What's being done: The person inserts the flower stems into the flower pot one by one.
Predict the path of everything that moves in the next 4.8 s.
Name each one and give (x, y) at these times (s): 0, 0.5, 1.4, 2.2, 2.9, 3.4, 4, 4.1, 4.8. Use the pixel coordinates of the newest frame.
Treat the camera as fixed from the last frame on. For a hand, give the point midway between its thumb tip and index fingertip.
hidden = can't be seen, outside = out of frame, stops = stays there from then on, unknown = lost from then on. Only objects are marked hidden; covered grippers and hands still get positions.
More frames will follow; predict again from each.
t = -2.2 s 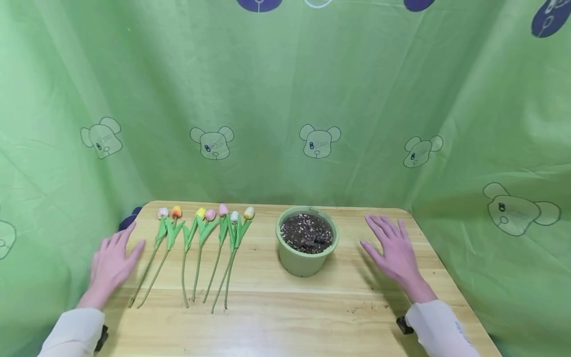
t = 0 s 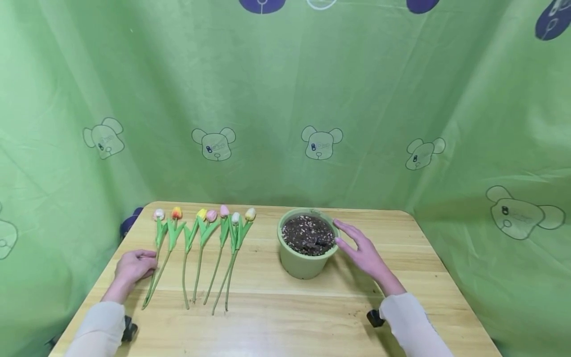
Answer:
pale pinkish-white tulip: (158, 249) (157, 247) (182, 230) (244, 203) (273, 183) (290, 171) (307, 176) (308, 177) (315, 185)
left hand: (172, 258) (170, 256) (196, 241) (258, 219) (291, 197) (309, 188) (324, 191) (326, 192) (331, 197)

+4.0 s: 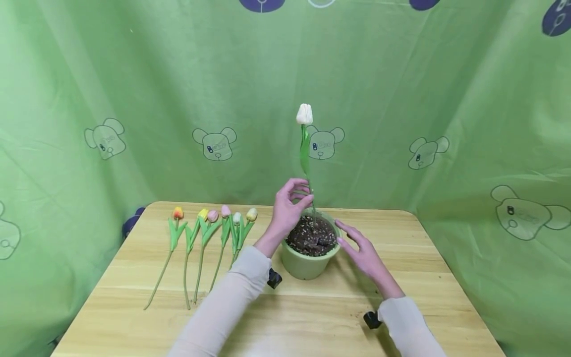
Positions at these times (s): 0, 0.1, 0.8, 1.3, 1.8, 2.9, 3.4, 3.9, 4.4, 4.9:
pale pinkish-white tulip: (308, 176) (309, 176) (316, 185) (317, 187) (316, 189) (329, 195) (334, 199) (334, 202) (334, 202) (338, 203)
left hand: (325, 190) (327, 191) (332, 197) (333, 199) (331, 203) (340, 210) (342, 214) stops

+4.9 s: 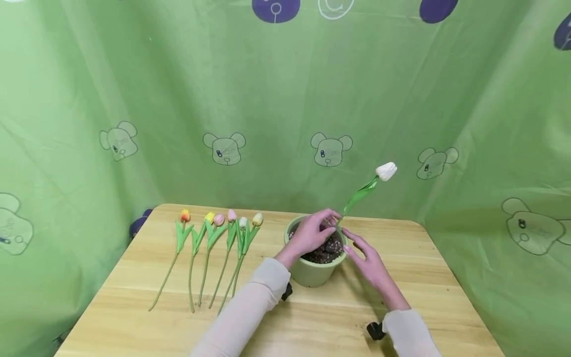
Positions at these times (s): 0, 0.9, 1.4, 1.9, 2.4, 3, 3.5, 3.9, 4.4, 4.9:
left hand: (351, 223) (319, 212) (252, 218) (196, 235) (182, 251) (186, 257) (188, 261) stops

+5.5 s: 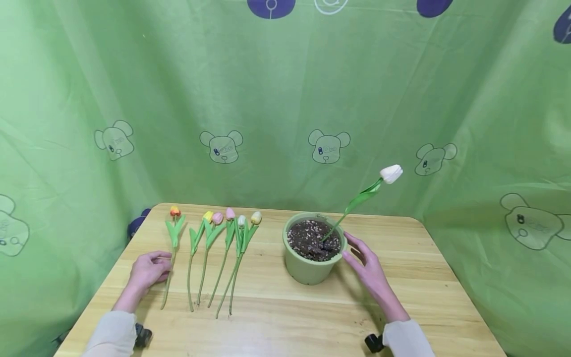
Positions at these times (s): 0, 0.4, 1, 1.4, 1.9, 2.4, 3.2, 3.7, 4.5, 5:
orange-red and yellow tulip: (175, 248) (177, 244) (182, 233) (191, 226) (213, 215) (235, 205) (269, 181) (291, 173) (314, 172) (325, 179)
left hand: (187, 259) (190, 255) (197, 246) (207, 241) (228, 232) (250, 222) (285, 200) (305, 194) (326, 190) (335, 196)

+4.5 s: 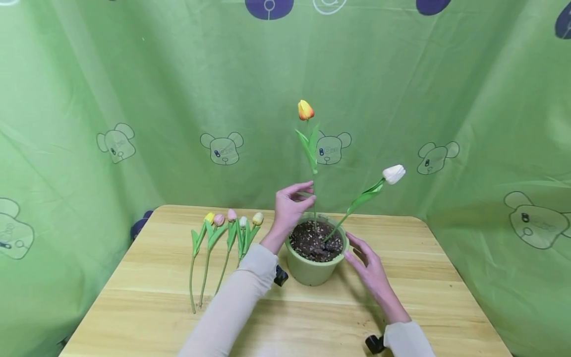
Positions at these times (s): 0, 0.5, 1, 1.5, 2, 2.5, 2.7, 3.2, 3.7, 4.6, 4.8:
orange-red and yellow tulip: (315, 173) (327, 180) (330, 186) (334, 190) (332, 192) stops
left hand: (328, 190) (336, 197) (339, 200) (342, 204) (341, 207) (341, 211) stops

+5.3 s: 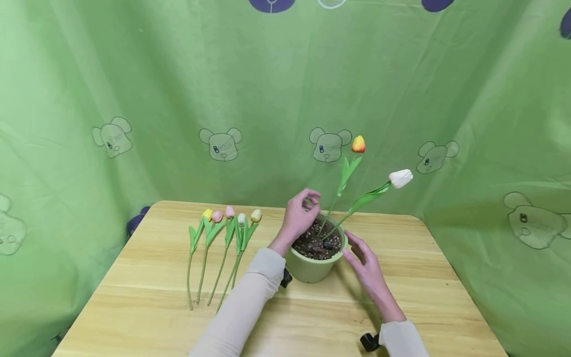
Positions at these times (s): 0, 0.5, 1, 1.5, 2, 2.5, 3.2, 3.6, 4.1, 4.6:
left hand: (333, 202) (308, 195) (265, 206) (217, 230) (199, 251) (203, 256) (207, 258) (206, 257) (202, 256) (200, 254)

